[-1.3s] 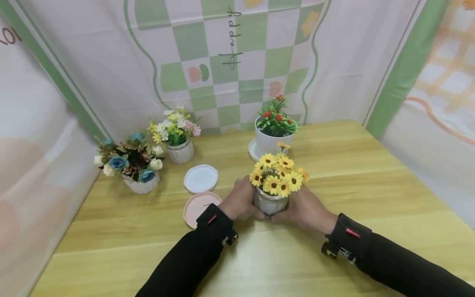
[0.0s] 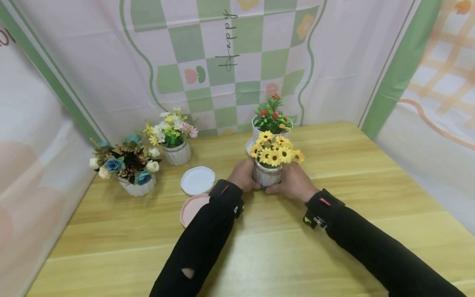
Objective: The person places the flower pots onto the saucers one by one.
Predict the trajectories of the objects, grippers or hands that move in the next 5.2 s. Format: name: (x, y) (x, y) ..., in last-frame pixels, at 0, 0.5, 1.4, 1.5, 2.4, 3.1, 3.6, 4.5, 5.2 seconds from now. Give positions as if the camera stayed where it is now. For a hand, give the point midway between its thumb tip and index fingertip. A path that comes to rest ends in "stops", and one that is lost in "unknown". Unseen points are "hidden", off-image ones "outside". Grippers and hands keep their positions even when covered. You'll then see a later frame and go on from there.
yellow daisy flower pot: (271, 160) (273, 153) (273, 149) stops
dark gray saucer: (266, 187) (268, 180) (269, 175) stops
white, yellow and pink flower pot: (173, 139) (173, 139) (173, 139) (173, 139) (173, 139) (173, 137) (174, 137) (176, 139) (184, 146)
small white saucer: (198, 181) (198, 181) (198, 181) (198, 181) (198, 181) (194, 179) (196, 179) (216, 184) (226, 189)
white pot with red flowers: (272, 122) (272, 117) (272, 114) stops
left hand: (269, 174) (270, 168) (269, 162) (270, 164) (205, 159) (183, 147) (186, 145) (188, 145) (197, 153)
right hand: (279, 176) (281, 170) (280, 164) (278, 160) (243, 186) (207, 181) (209, 188) (231, 189) (240, 197)

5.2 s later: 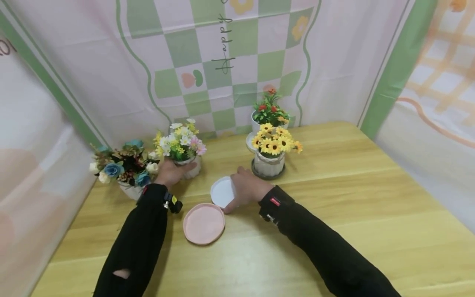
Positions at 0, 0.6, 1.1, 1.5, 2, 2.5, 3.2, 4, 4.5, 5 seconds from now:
white, yellow and pink flower pot: (182, 149) (189, 160) (192, 166) (195, 170) (201, 173) (205, 172) (210, 168) (236, 185) (238, 190) (238, 190)
small white saucer: (224, 191) (228, 197) (231, 203) (232, 207) (233, 209) (234, 208) (238, 209) (238, 220) (238, 224) hidden
left hand: (195, 156) (204, 169) (207, 178) (211, 179) (218, 180) (222, 180) (228, 174) (249, 190) (248, 194) (249, 195)
right hand: (239, 199) (242, 201) (245, 206) (246, 209) (246, 211) (248, 211) (256, 208) (256, 204) (271, 205) unknown

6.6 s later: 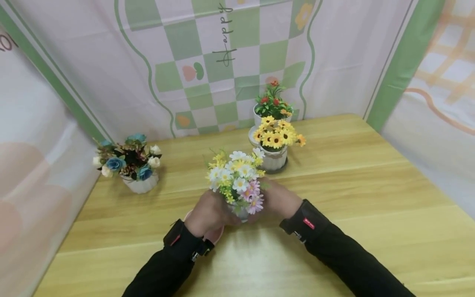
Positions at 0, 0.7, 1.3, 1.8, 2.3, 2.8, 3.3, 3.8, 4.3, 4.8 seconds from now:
white, yellow and pink flower pot: (237, 184) (233, 177) (228, 166) (224, 156) (224, 148) (225, 142) (225, 139) stops
small white saucer: (241, 219) (237, 211) (232, 195) (227, 183) (227, 175) (227, 169) (227, 165) stops
pink saucer: (215, 234) (215, 234) (215, 234) (215, 234) (215, 234) (215, 234) (215, 234) (215, 234) (215, 234) (195, 230)
left hand: (244, 215) (242, 210) (233, 191) (230, 177) (229, 166) (229, 157) (231, 153) (228, 153) (201, 179) unknown

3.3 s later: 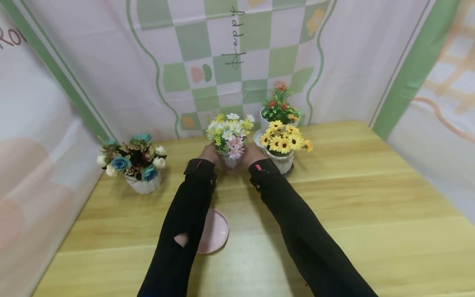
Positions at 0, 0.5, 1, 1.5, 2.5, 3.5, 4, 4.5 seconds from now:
pink saucer: (212, 232) (212, 232) (212, 232) (203, 234) (207, 229) (228, 213) (233, 207) (234, 206)
blue and cream rose flower pot: (135, 164) (135, 164) (135, 164) (135, 164) (135, 162) (137, 163) (145, 164) (154, 165)
left hand: (235, 156) (234, 156) (207, 181) unknown
right hand: (243, 158) (245, 160) (232, 192) (216, 232) (218, 231) (239, 214) (244, 208) (245, 207)

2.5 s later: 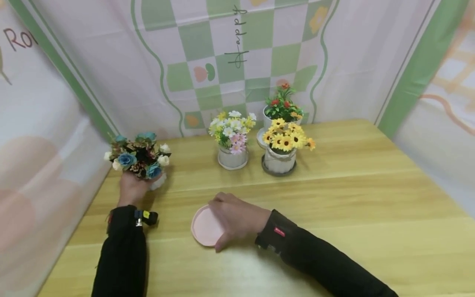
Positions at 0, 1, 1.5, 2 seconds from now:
pink saucer: (209, 225) (230, 209) (235, 203) (236, 203)
blue and cream rose flower pot: (140, 160) (142, 161) (149, 161) (158, 163)
left hand: (161, 165) (163, 165) (166, 166) (170, 171)
right hand: (220, 228) (242, 212) (247, 206) (247, 205)

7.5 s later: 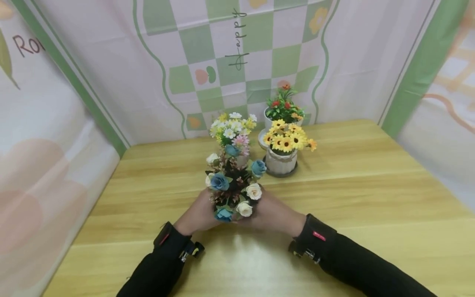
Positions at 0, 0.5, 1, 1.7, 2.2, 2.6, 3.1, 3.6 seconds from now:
white, yellow and pink flower pot: (234, 133) (234, 133) (234, 133) (234, 133) (234, 133) (232, 122) (232, 117) (232, 114)
pink saucer: hidden hidden hidden (237, 205) (237, 198) (238, 192) (239, 185) (239, 180)
blue and cream rose flower pot: (235, 184) (235, 184) (234, 181) (233, 170) (233, 164) (234, 158) (235, 153) (235, 149)
left hand: (250, 197) (248, 202) (250, 197) (248, 186) (248, 181) (248, 177) (250, 173) (245, 168)
right hand: (240, 206) (243, 209) (241, 206) (242, 199) (243, 192) unknown

